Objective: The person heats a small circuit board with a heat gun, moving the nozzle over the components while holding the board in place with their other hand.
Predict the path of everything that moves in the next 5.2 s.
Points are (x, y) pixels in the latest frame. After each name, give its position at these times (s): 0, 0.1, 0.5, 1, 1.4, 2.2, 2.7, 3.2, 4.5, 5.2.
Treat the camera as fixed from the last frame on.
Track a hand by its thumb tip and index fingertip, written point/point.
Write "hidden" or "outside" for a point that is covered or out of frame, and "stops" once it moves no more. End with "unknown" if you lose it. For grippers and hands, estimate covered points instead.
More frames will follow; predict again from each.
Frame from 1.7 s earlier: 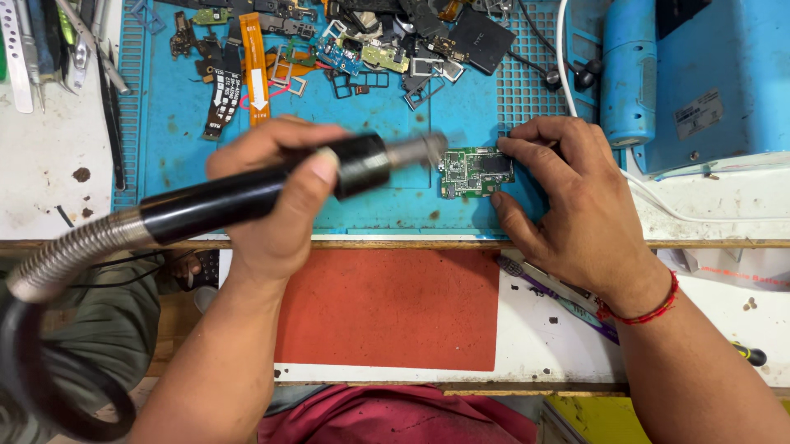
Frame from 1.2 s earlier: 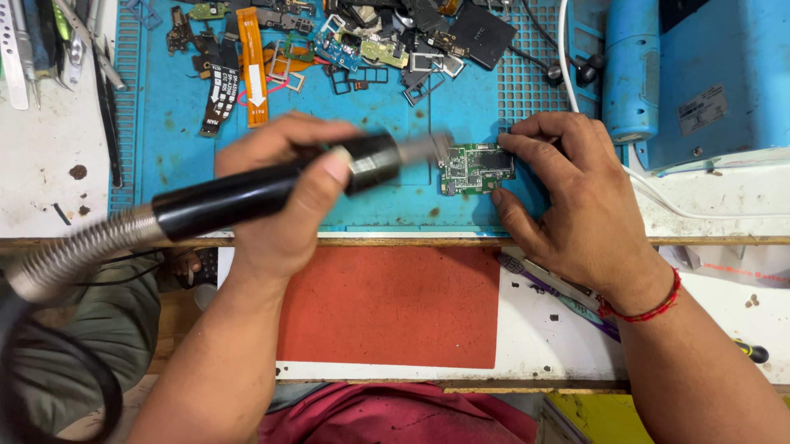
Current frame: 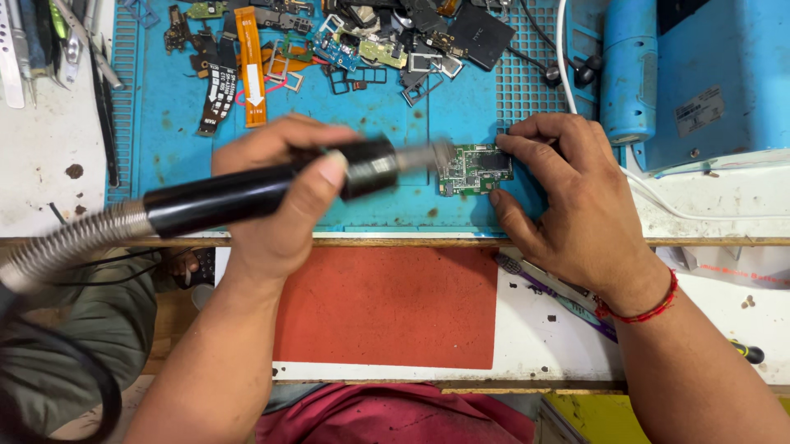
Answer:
black hot air gun with metal nozzle: (278, 190) (277, 197) (292, 206) (289, 204) (295, 192) (296, 208) (286, 206) (277, 183) (282, 193) (271, 195)
left hand: (342, 171)/(350, 156) (341, 175)/(344, 154) (358, 191)/(364, 166) (352, 184)/(357, 165) (353, 174)/(356, 155) (354, 194)/(363, 171) (346, 182)/(351, 164) (341, 171)/(349, 149) (343, 175)/(349, 162) (338, 174)/(345, 158)

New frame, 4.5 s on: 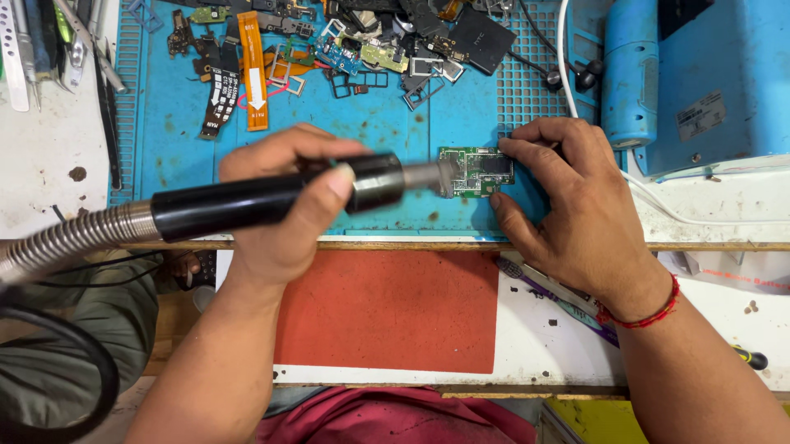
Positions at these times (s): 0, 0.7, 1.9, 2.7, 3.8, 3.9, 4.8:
black hot air gun with metal nozzle: (281, 197) (270, 199) (294, 211) (293, 203) (303, 205) (305, 197) (301, 210)
small green circuit board: (476, 171) (476, 170) (475, 171) (474, 173) (466, 174) (465, 175) (454, 168)
left hand: (342, 180)/(349, 167) (337, 180)/(345, 163) (358, 193)/(363, 167) (354, 182)/(357, 162) (368, 191)/(371, 164) (370, 190)/(373, 162) (372, 208)/(373, 168)

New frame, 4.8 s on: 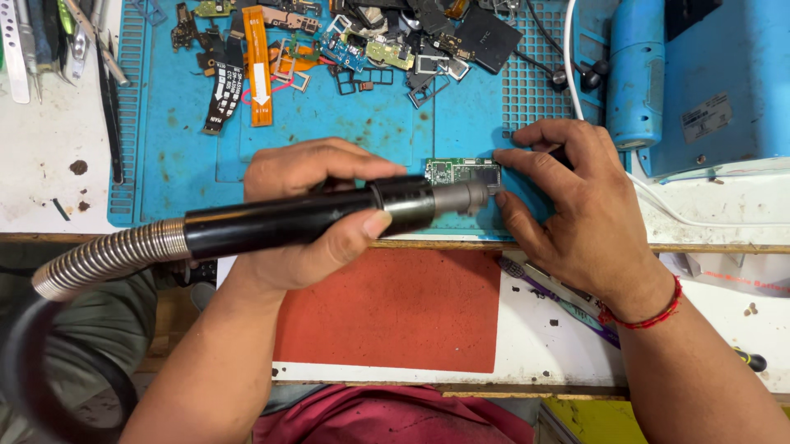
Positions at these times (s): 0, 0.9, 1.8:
black hot air gun with metal nozzle: (314, 218) (327, 206) (289, 204)
left hand: (384, 217)/(384, 177) (371, 211)/(365, 172) (353, 185)/(360, 165)
right hand: (506, 200)/(503, 155) (491, 193)/(492, 153) (495, 216)/(500, 158)

